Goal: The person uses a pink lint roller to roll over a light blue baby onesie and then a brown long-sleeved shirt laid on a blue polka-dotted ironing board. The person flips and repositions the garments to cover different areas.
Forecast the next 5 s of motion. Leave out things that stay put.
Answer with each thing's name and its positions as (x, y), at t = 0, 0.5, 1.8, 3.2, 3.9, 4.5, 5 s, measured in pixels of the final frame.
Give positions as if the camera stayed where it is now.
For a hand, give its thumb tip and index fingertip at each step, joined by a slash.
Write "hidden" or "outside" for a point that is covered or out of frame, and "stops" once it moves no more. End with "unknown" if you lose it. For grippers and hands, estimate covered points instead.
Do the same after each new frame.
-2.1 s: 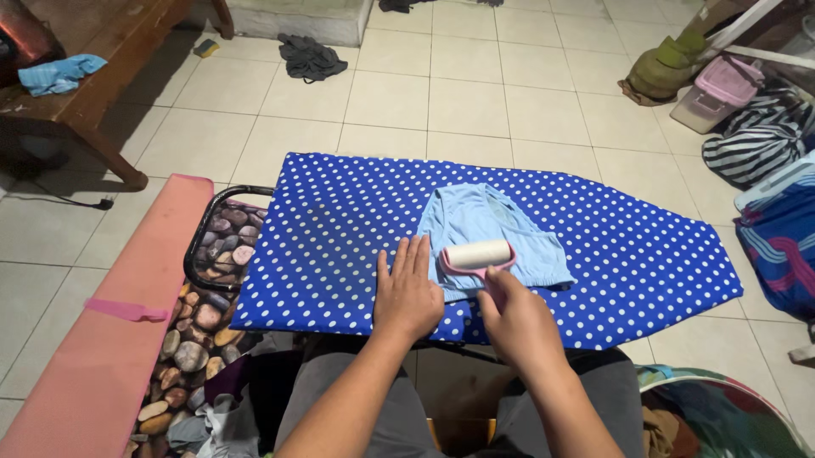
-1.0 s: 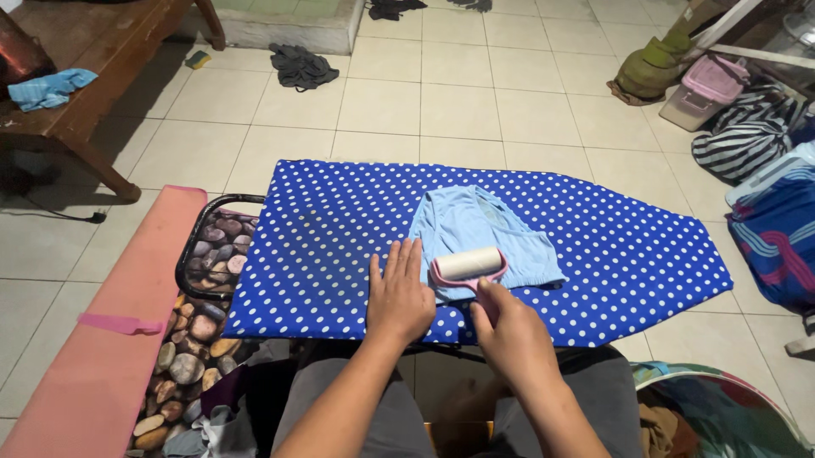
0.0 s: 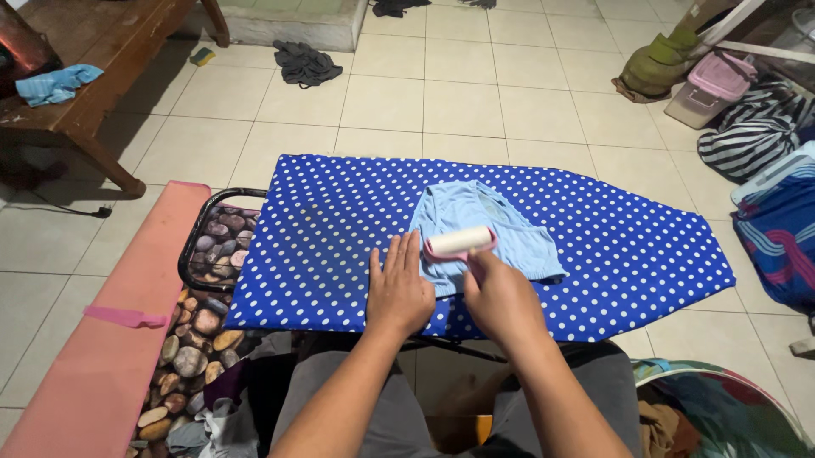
pink lint roller: (461, 247) (474, 279) (531, 252) (461, 155) (580, 32) (560, 154) (488, 195)
light blue baby garment with dinosaur print: (488, 232) (488, 232) (468, 238) (482, 243) (482, 155) (487, 189) (471, 218)
left hand: (420, 279)/(410, 232) (422, 282)/(404, 229) (439, 305)/(450, 286) (479, 255)/(442, 199) (412, 146)/(427, 134) (419, 206)/(428, 204) (432, 225)/(428, 215)
right hand: (466, 274)/(473, 259) (483, 315)/(490, 290) (563, 293)/(567, 266) (473, 222)/(479, 211) (551, 98)/(561, 96) (541, 202)/(550, 200) (499, 222)/(514, 200)

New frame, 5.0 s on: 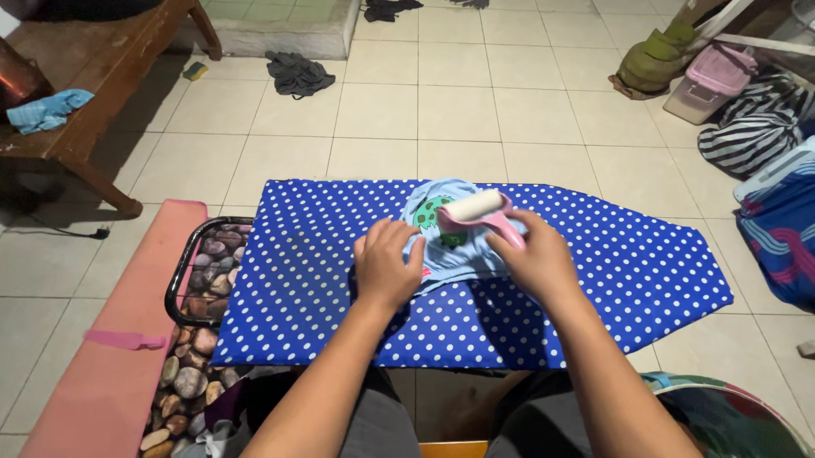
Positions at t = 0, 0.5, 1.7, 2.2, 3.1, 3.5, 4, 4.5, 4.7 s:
pink lint roller: (479, 212) (465, 221) (493, 231) (514, 237) (471, 244) (459, 241) (434, 214) (441, 242) (431, 209)
left hand: (422, 244)/(418, 233) (425, 267)/(412, 236) (421, 269)/(402, 240) (417, 270)/(398, 233) (412, 271)/(400, 238) (409, 271)/(396, 235) stops
right hand: (490, 240)/(506, 216) (477, 234)/(489, 220) (520, 247)/(527, 226) (545, 256)/(550, 235) (478, 280)/(491, 257) (468, 277)/(482, 243) (435, 244)/(446, 217) (447, 278)/(458, 249) (433, 233)/(443, 214)

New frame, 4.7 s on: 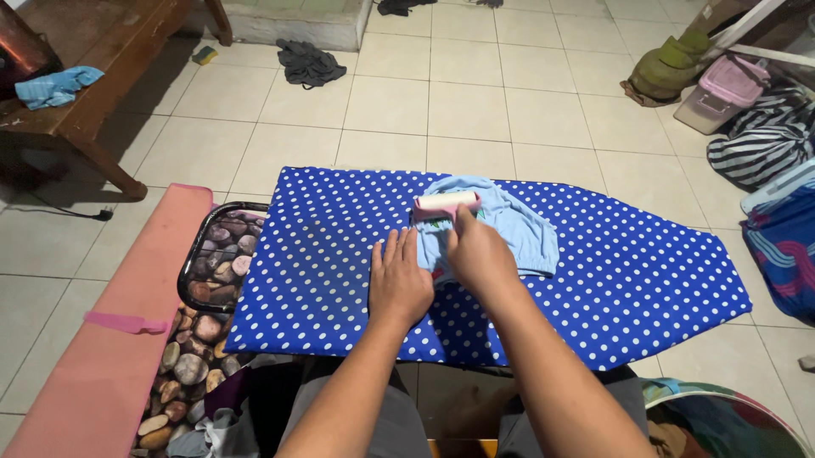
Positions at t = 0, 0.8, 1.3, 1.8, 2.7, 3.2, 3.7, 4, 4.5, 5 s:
pink lint roller: (448, 206) (457, 245) (461, 251) (450, 222) (473, 217) (492, 230) (533, 229) (525, 206) (559, 266) (563, 254)
light blue baby garment with dinosaur print: (490, 226) (490, 226) (490, 226) (490, 226) (490, 226) (490, 226) (490, 226) (490, 226) (485, 239) (339, 311)
left hand: (418, 268)/(409, 231) (417, 273)/(401, 224) (415, 272)/(398, 221) (409, 268)/(393, 217) (423, 266)/(424, 247) (421, 265)/(422, 247) (421, 266)/(422, 247) (427, 266)/(423, 244) (426, 281)/(435, 263) (265, 304)/(263, 288)
right hand: (450, 231)/(460, 212) (465, 285)/(477, 255) (470, 293)/(481, 261) (457, 261)/(467, 227) (487, 250)/(494, 222) (513, 268)/(520, 235) (542, 264)/(553, 237) (535, 235)/(546, 211) (579, 315)/(594, 283) (578, 307)/(595, 275)

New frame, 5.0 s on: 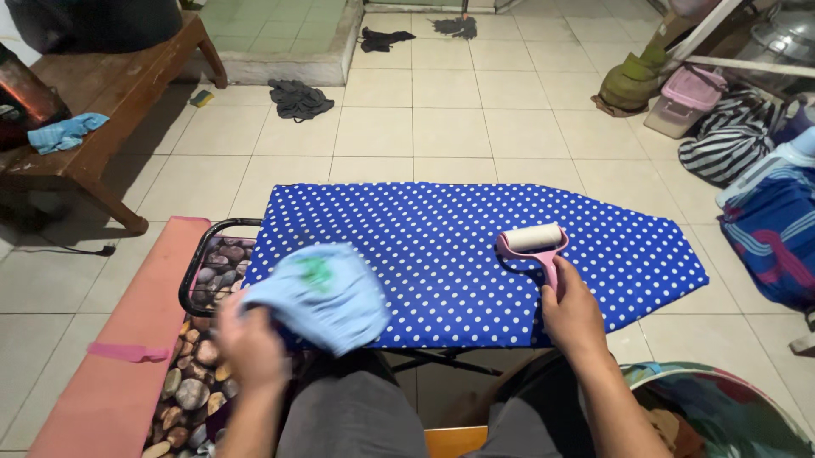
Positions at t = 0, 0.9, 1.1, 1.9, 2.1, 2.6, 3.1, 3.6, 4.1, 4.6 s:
pink lint roller: (535, 246) (538, 237) (542, 242) (690, 276) (674, 280) (615, 247) (619, 237) stops
light blue baby garment with dinosaur print: (321, 295) (245, 441) hidden hidden hidden hidden hidden hidden hidden hidden
brown long-sleeved buttoned shirt: hidden (672, 446) (672, 446) (672, 446) (672, 446) (672, 446) (674, 440) (685, 448) outside (781, 438)
left hand: (259, 303)/(256, 289) (362, 336)/(362, 325) (472, 321)/(477, 304) (760, 317)/(774, 287) (755, 311)/(766, 277) (662, 340)/(670, 300) (707, 408)/(739, 373) (691, 413)/(717, 391) (679, 412)/(700, 398) (679, 411)/(690, 365)
right hand: (545, 287)/(559, 257) (534, 288)/(556, 251) (545, 287)/(560, 254) (642, 337)/(668, 313) (632, 340)/(655, 315) (582, 293)/(598, 275) (705, 400)/(716, 390) (639, 432)/(665, 403) outside outside

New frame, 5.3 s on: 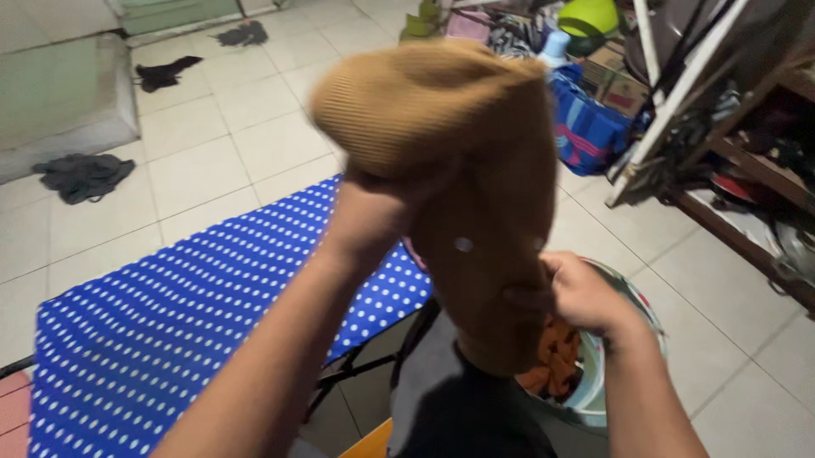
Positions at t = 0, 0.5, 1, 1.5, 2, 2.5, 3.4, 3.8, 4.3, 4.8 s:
brown long-sleeved buttoned shirt: (465, 184) (341, 321) (234, 338) (120, 346) (214, 326) (228, 313) outside (207, 357) (182, 380) (182, 380)
left hand: (451, 163)/(437, 116) (295, 212)/(212, 104) (204, 235)/(212, 229) (41, 299)/(112, 258) (154, 289)/(114, 267) (230, 255)/(217, 246) outside (195, 254)/(181, 256) (271, 296)/(237, 262) (231, 313)/(212, 280)
right hand: (509, 296)/(499, 266) (423, 249)/(393, 214) (337, 315)/(307, 268) (259, 231)/(255, 240) (350, 243)/(366, 223) (371, 212)/(373, 206) (309, 284)/(314, 264) (362, 231)/(367, 217) (339, 279)/(334, 243) (408, 233)/(424, 187)

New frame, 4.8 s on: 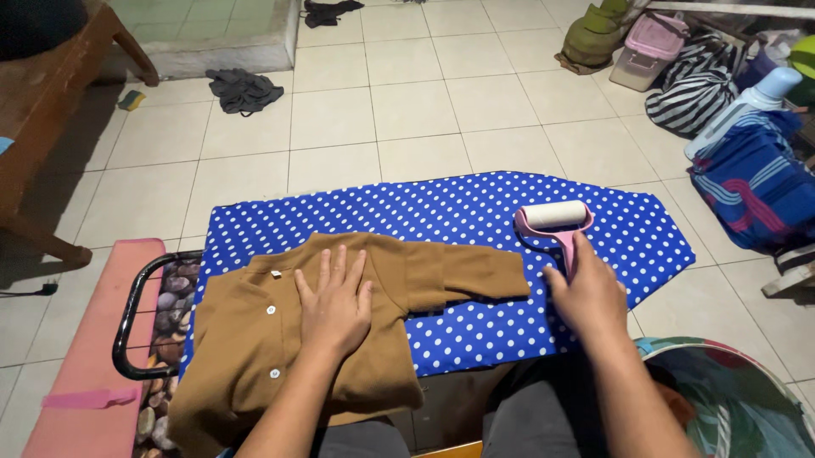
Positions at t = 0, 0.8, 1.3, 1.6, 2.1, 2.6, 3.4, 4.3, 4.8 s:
pink lint roller: (556, 224) (457, 260) (419, 257) (399, 265) (498, 253) (541, 253) (453, 258) (422, 261) (483, 253)
right hand: (550, 271)/(580, 234) (493, 255)/(485, 240) (454, 245)/(449, 233) (428, 252)/(427, 240) (535, 246)/(529, 237) (566, 250)/(576, 236) (484, 245)/(490, 248) (454, 244)/(469, 241) (516, 242)/(524, 242)

